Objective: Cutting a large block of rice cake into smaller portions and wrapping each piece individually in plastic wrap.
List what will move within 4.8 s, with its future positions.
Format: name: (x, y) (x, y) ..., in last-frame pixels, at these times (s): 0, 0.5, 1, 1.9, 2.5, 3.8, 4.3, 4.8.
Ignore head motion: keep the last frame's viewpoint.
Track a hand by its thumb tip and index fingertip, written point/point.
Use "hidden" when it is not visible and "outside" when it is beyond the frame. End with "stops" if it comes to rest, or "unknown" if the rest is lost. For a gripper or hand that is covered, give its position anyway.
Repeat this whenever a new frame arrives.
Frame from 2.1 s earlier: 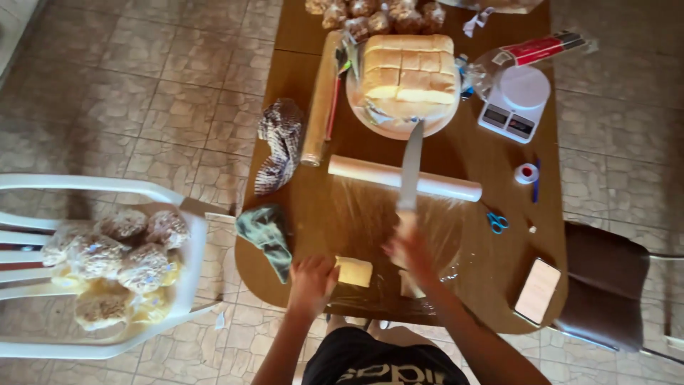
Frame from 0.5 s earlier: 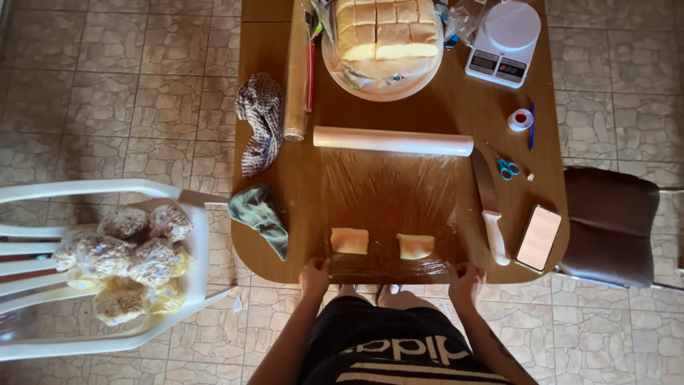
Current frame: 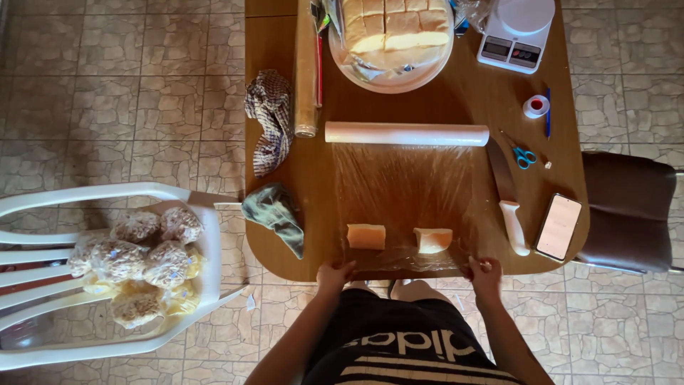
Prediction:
pale yellow rice cake piece: (367, 236) (367, 236) (369, 232) (367, 212) (372, 215) (371, 215) (366, 209) (364, 214)
pale yellow rice cake piece: (433, 241) (433, 241) (433, 241) (433, 217) (430, 219) (431, 213) (434, 204) (435, 214)
left hand: (359, 262)/(346, 263) (346, 238)/(354, 244) (372, 259)/(370, 234) (371, 213)/(365, 187) (370, 234)/(369, 210) (369, 225)/(372, 206) (367, 215)/(367, 200) (357, 197)/(359, 190)
right hand: (471, 255)/(482, 256) (480, 244)/(485, 243) (443, 264)/(458, 235) (433, 228)/(427, 186) (428, 231)/(425, 207) (431, 226)/(425, 202) (433, 207)/(434, 194) (496, 217)/(518, 204)

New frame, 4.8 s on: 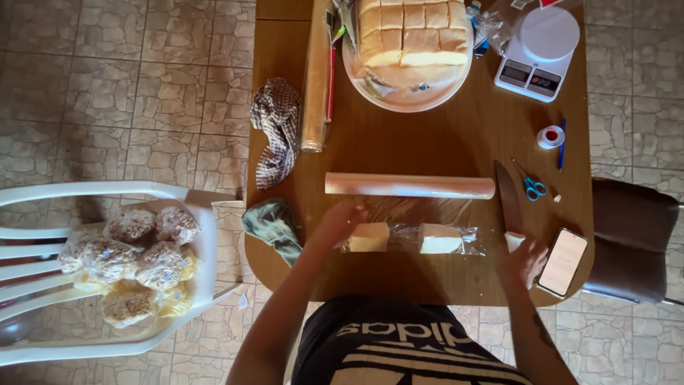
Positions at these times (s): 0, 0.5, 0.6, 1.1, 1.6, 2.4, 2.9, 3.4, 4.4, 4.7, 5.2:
white-handled kitchen knife: (512, 221) (515, 228) (494, 225) (361, 213) (395, 224) (497, 257) (497, 257) (497, 257) (497, 257) (497, 257) (502, 276)
white roll of plastic wrap: (409, 186) (409, 186) (409, 186) (409, 186) (409, 186) (408, 184) (416, 164) (415, 158) stops
pale yellow rice cake piece: (369, 237) (369, 237) (369, 237) (369, 237) (369, 237) (373, 237) (371, 240) (373, 235) (371, 258) stops
pale yellow rice cake piece: (440, 238) (440, 238) (440, 238) (440, 238) (440, 238) (440, 238) (440, 238) (431, 240) (434, 263) (431, 268) (424, 287)
left hand: (362, 217)/(364, 209) (349, 220)/(346, 191) (345, 225)/(339, 194) (332, 207)/(332, 196) (343, 223)/(329, 189) (377, 256)/(384, 227) (374, 257)/(386, 229) (373, 246)/(382, 232) (369, 277)/(374, 243) (374, 270)/(373, 247) (379, 278)/(374, 238)
right hand: (501, 244)/(524, 233) (523, 244)/(519, 243) (495, 250)/(487, 239) (392, 208)/(390, 210) (558, 222)/(577, 227) (421, 199)/(425, 165) (423, 183)/(430, 148) (439, 251)/(431, 233) (460, 285)/(468, 259) (427, 271)/(421, 245) (484, 285)/(506, 259)

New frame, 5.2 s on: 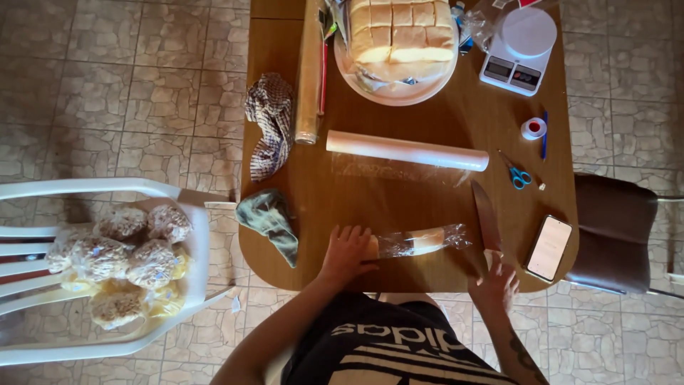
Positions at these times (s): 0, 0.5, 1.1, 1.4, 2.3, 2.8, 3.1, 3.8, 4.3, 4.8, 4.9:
white-handled kitchen knife: (491, 241) (446, 278) (399, 265) (396, 263) (391, 244) (407, 291) (429, 328) (470, 244) stops
left hand: (373, 270)/(368, 230) (373, 260)/(371, 238) (376, 268)/(372, 239) (376, 268)/(373, 240) (376, 260)/(374, 243) (378, 266)/(374, 239) (378, 266)/(374, 241) (376, 271)/(373, 242) (376, 254)/(368, 249) stops
right hand: (476, 275)/(496, 249) (448, 303)/(447, 299) (408, 301)/(412, 293) (405, 297)/(408, 294) (390, 276)/(398, 276) (420, 335)/(429, 335) outside/(452, 376) (436, 273)/(462, 251) (437, 232)/(437, 236) (451, 239)/(456, 246) (455, 239)/(458, 245)

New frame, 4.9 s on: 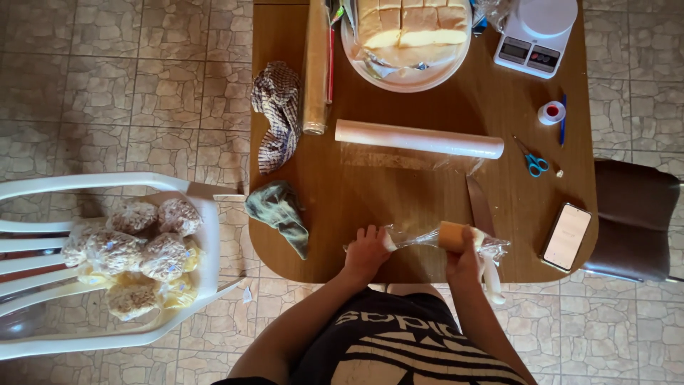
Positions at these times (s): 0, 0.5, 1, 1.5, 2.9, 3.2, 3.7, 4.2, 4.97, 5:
pale yellow rice cake piece: (457, 237) (565, 229) (625, 260) outside outside outside outside (629, 297) (607, 302) (604, 301)
left hand: (387, 246)/(380, 237) (414, 266)/(398, 217) (537, 286)/(539, 241) (587, 271)/(585, 267) (618, 313)/(611, 278) (624, 289)/(611, 288) (602, 257)/(615, 236) (570, 253)/(571, 245) (540, 309)/(534, 265) (538, 308)/(535, 264)
right hand: (470, 229)/(473, 235) (590, 236)/(562, 218) (571, 231)/(543, 223) (585, 220)/(562, 212) (606, 245)/(581, 232) (598, 240)/(568, 229) (585, 229)/(552, 219) (551, 233)/(529, 224) (556, 231)/(541, 253) (554, 232)/(537, 245)

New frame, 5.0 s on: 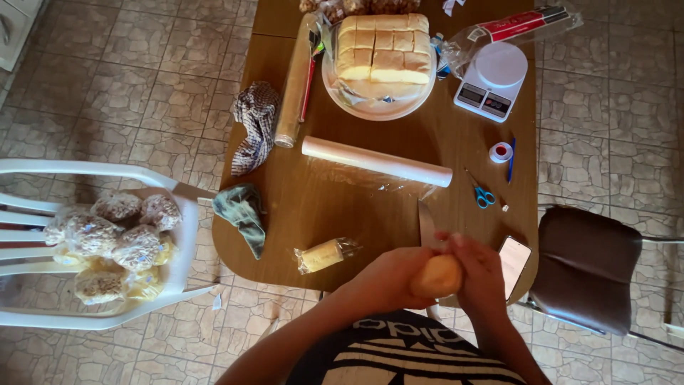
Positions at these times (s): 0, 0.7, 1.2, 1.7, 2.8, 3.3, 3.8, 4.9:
pale yellow rice cake piece: (437, 275) (424, 280) (404, 271) (367, 255) (347, 235) (403, 142) (438, 129) (438, 129)
left hand: (431, 305)/(436, 265) (422, 294)/(433, 269) (407, 300)/(392, 256) (356, 236)/(362, 234) (340, 187)/(353, 180) (305, 199)/(310, 202) (289, 241)/(288, 243) (334, 281)/(328, 235)
right hand: (455, 239)/(441, 251) (448, 243)/(443, 225) (393, 273)/(394, 256) (357, 264)/(362, 242) (365, 238)/(357, 236) (399, 150)/(404, 161) (446, 123)/(465, 125) (342, 278)/(356, 252)

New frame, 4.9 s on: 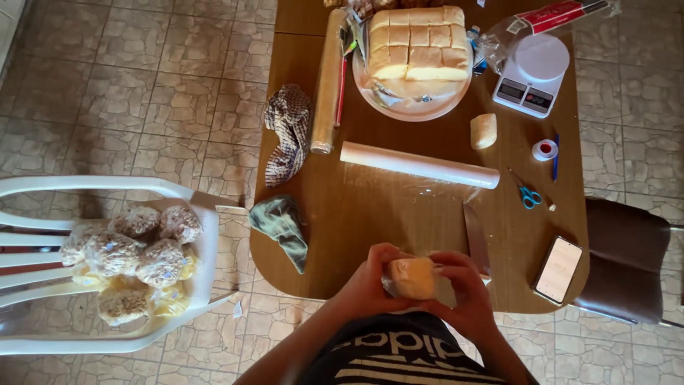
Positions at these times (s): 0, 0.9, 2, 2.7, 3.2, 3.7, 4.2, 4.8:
pale yellow rice cake piece: (411, 278) (417, 286) (425, 287) (424, 277) (440, 253) (446, 261) (447, 264) (453, 278)
left hand: (416, 307)/(400, 255) (417, 313)/(405, 258) (426, 314)/(413, 257) (430, 303)/(421, 240) (419, 264)/(404, 220) (427, 265)/(418, 243) (418, 226)/(424, 214) (453, 262)/(466, 275)
right hand: (422, 302)/(437, 274) (425, 308)/(430, 298) (436, 265)/(436, 239) (419, 283)/(426, 251) (432, 271)/(466, 237) (470, 241)/(440, 243) (429, 282)/(473, 244) (433, 281)/(462, 242)

